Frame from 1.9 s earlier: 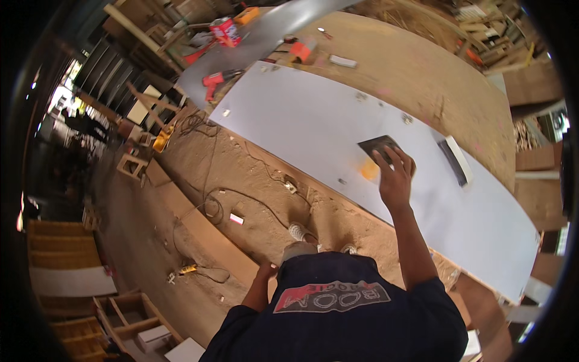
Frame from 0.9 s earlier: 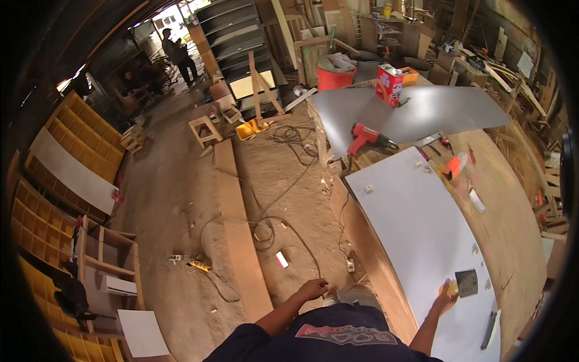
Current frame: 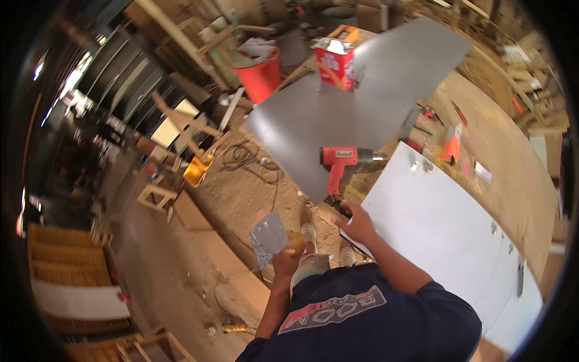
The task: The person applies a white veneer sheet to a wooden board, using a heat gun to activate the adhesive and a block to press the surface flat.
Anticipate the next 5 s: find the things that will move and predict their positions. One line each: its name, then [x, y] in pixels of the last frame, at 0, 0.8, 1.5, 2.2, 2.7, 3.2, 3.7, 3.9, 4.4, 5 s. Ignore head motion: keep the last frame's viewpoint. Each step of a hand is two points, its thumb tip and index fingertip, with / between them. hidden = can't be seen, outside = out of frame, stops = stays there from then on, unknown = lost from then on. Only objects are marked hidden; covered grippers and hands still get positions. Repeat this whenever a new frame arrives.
metal scraper with yellow handle: [274, 240] [306, 147] [369, 157] [370, 164] stops
red heat gun: [343, 158] [348, 186] [425, 323] outside outside [486, 343] [497, 336] [503, 338] [504, 341] [497, 350]
left hand: [304, 244]/[294, 237] [321, 168]/[319, 158] [367, 181]/[363, 165] [401, 234]/[402, 209] [460, 225]/[461, 202] [474, 230]/[476, 209] [482, 266]/[483, 245] [484, 269]/[486, 249] stops
right hand: [333, 223]/[342, 205] [335, 211]/[352, 206] [393, 318]/[402, 319] outside [441, 361]/[447, 360] [474, 346]/[477, 344] [481, 344]/[485, 339] [489, 347]/[491, 343] [491, 351]/[496, 345] outside/[487, 356]

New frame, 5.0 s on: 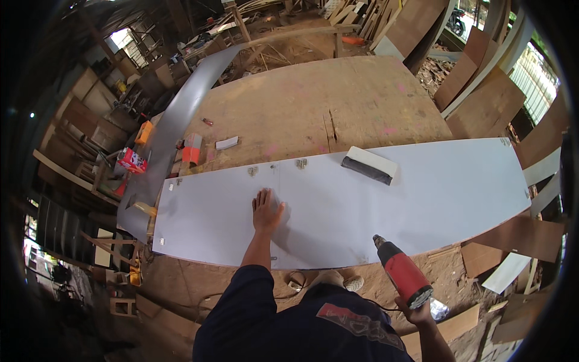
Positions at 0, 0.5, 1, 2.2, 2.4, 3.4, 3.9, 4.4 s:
red heat gun: [404, 273] [402, 259] [397, 257] [393, 265] [396, 266] [393, 278] [394, 284] [393, 284]
right hand: [397, 301]/[403, 287] [391, 287]/[403, 273] [389, 285]/[402, 268] [387, 290]/[391, 280] [388, 291]/[393, 280] [388, 304]/[394, 291] [388, 310]/[398, 292] [393, 311]/[399, 295]

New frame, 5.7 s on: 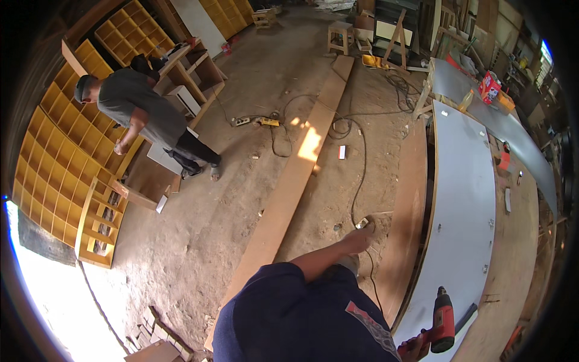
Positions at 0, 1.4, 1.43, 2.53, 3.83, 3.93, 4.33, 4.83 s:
red heat gun: [442, 322] [402, 361] [401, 361] [412, 361] [409, 349] [408, 352] [402, 361] outside
left hand: [369, 243]/[373, 239] [287, 274]/[284, 269] [288, 274]/[285, 270] [398, 304]/[395, 296] [301, 301]/[301, 289] [301, 304]/[301, 293] [310, 306]/[311, 294] [310, 308]/[311, 296]
right hand: [421, 330]/[422, 329] outside outside outside [389, 360]/[388, 358] outside/[387, 361] outside outside

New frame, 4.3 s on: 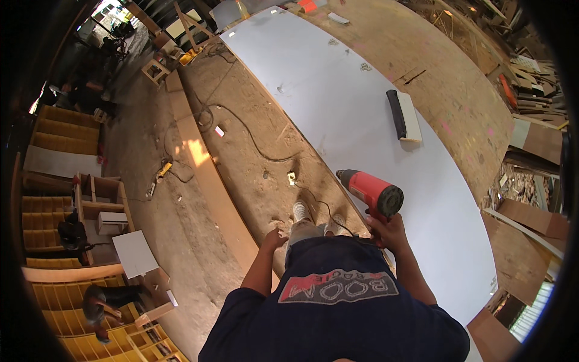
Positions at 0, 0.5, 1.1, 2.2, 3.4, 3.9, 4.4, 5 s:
red heat gun: [372, 192] [383, 206] [389, 218] [359, 174] [359, 161] [354, 161] [341, 167] [339, 167]
left hand: [289, 239]/[282, 232] [291, 240]/[283, 233] [293, 239]/[285, 232] [290, 243]/[282, 238] [295, 238]/[288, 233] [318, 200]/[313, 195] [347, 199]/[326, 163] [361, 196]/[348, 161]
right hand: [368, 219]/[368, 217] [380, 233]/[381, 229] [385, 244]/[387, 236] [357, 202]/[358, 200] [360, 187]/[360, 185] [355, 187]/[356, 185] [348, 191]/[346, 189] [355, 190]/[348, 192]

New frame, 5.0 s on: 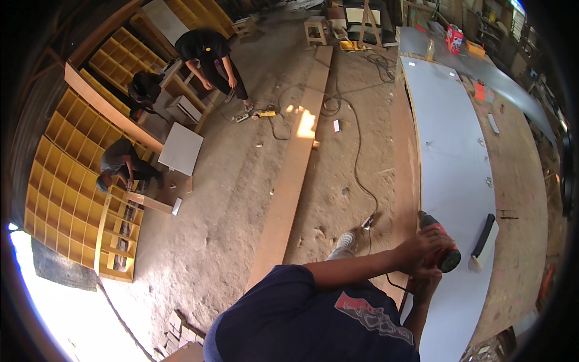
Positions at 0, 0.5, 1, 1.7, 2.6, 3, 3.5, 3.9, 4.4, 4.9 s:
red heat gun: [439, 243] [441, 248] [443, 250] [446, 253] [443, 254] [448, 257] [441, 256] [440, 251] [446, 255] [446, 257]
left hand: [438, 275]/[452, 244] [438, 278]/[453, 251] [440, 282]/[457, 253] [442, 286]/[459, 258] [440, 285]/[457, 258] [439, 288]/[458, 262] [438, 287]/[455, 261] [438, 284]/[454, 257] [438, 285]/[455, 258] [438, 288]/[456, 262]
right hand: [433, 267]/[422, 263] [429, 269]/[422, 269] [417, 276]/[423, 270] [430, 273]/[428, 270] [422, 275]/[427, 267] [426, 277]/[428, 271] [418, 280]/[423, 273] [422, 272]/[422, 267] [423, 275]/[425, 269] [424, 277]/[427, 271]

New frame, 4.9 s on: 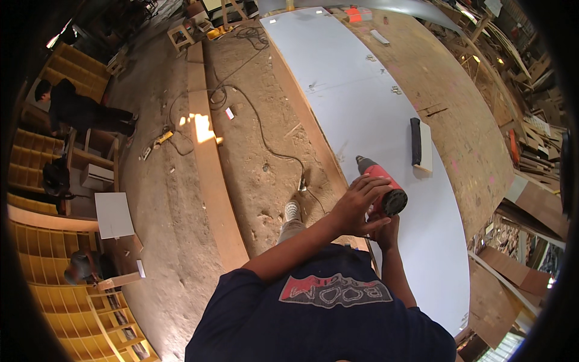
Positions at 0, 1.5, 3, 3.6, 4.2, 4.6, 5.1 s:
red heat gun: [381, 184] [382, 189] [418, 181] [408, 182] [373, 187] stops
left hand: [388, 220]/[391, 187] [387, 223]/[393, 191] [375, 220]/[375, 217] [366, 215]/[358, 214] [318, 208]/[314, 207] [320, 210]/[316, 208] [322, 213]/[313, 216]
right hand: [371, 212]/[371, 205] [378, 215]/[375, 207] [401, 195]/[400, 192] [393, 199]/[392, 196] [364, 211]/[364, 206] [363, 212]/[364, 209] [362, 209]/[362, 204]

